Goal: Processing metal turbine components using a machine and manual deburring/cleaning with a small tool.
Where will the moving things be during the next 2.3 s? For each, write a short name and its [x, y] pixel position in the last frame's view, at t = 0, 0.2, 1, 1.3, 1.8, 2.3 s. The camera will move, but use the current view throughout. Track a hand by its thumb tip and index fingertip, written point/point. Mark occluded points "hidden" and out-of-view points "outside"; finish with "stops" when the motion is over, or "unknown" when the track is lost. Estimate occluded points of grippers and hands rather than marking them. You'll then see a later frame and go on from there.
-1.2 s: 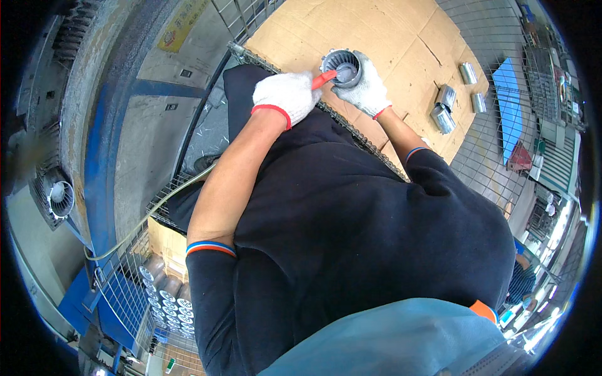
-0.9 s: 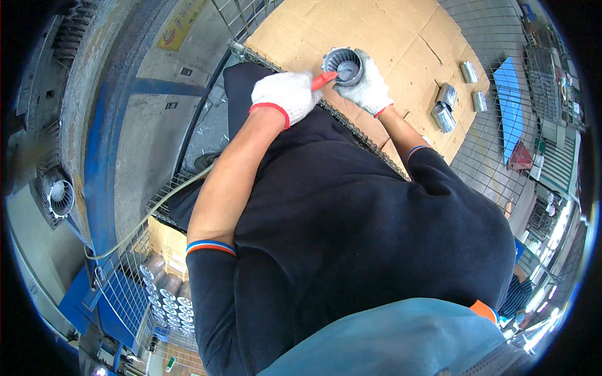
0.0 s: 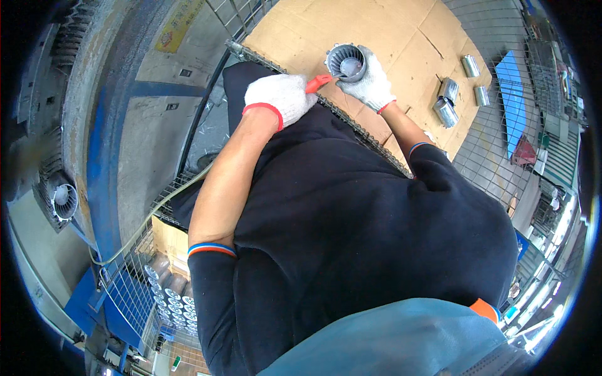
gray finned metal turbine component: [346, 63] [342, 66] [424, 105] [421, 110] hidden hidden
red air blow gun with metal nozzle: [316, 84] [318, 79] [181, 92] [157, 138] [202, 237] [180, 270]
left hand: [312, 96]/[299, 93] [316, 94]/[298, 90] [200, 100]/[187, 91] [177, 141]/[165, 135] [214, 260]/[199, 235] [197, 284]/[184, 260]
right hand: [341, 80]/[359, 47] [337, 84]/[353, 48] [425, 102]/[425, 103] [420, 109]/[422, 102] [373, 74]/[377, 56] [335, 67]/[336, 46]

